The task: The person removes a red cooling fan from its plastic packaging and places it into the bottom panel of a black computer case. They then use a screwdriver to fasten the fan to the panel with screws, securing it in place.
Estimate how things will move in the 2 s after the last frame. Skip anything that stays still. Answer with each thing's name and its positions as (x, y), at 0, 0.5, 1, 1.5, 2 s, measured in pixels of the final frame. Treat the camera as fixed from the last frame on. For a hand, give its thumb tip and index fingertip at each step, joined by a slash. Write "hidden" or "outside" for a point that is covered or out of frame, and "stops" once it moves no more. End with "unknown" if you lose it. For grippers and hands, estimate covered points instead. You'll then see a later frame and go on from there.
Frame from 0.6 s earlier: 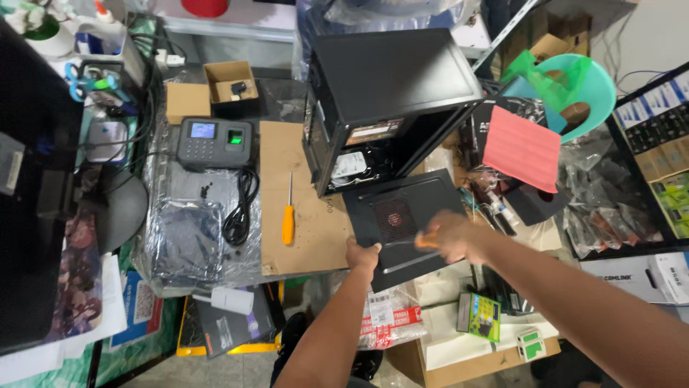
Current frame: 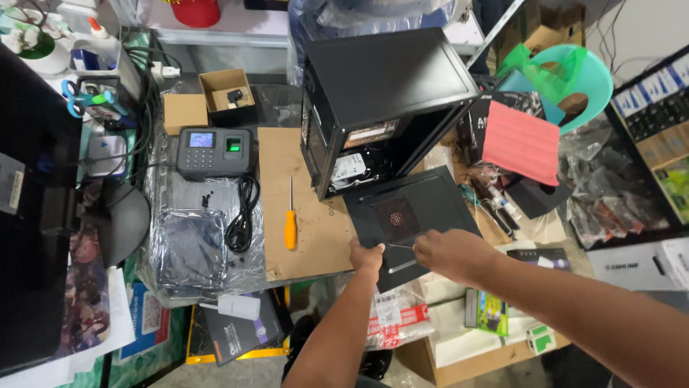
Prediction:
orange-handled screwdriver: (416, 248) (419, 234) (421, 237) (415, 235) (414, 234)
right hand: (436, 263)/(424, 252) (434, 243)/(422, 234) (418, 248)/(439, 246) (416, 235)/(427, 242) (416, 235)/(433, 232)

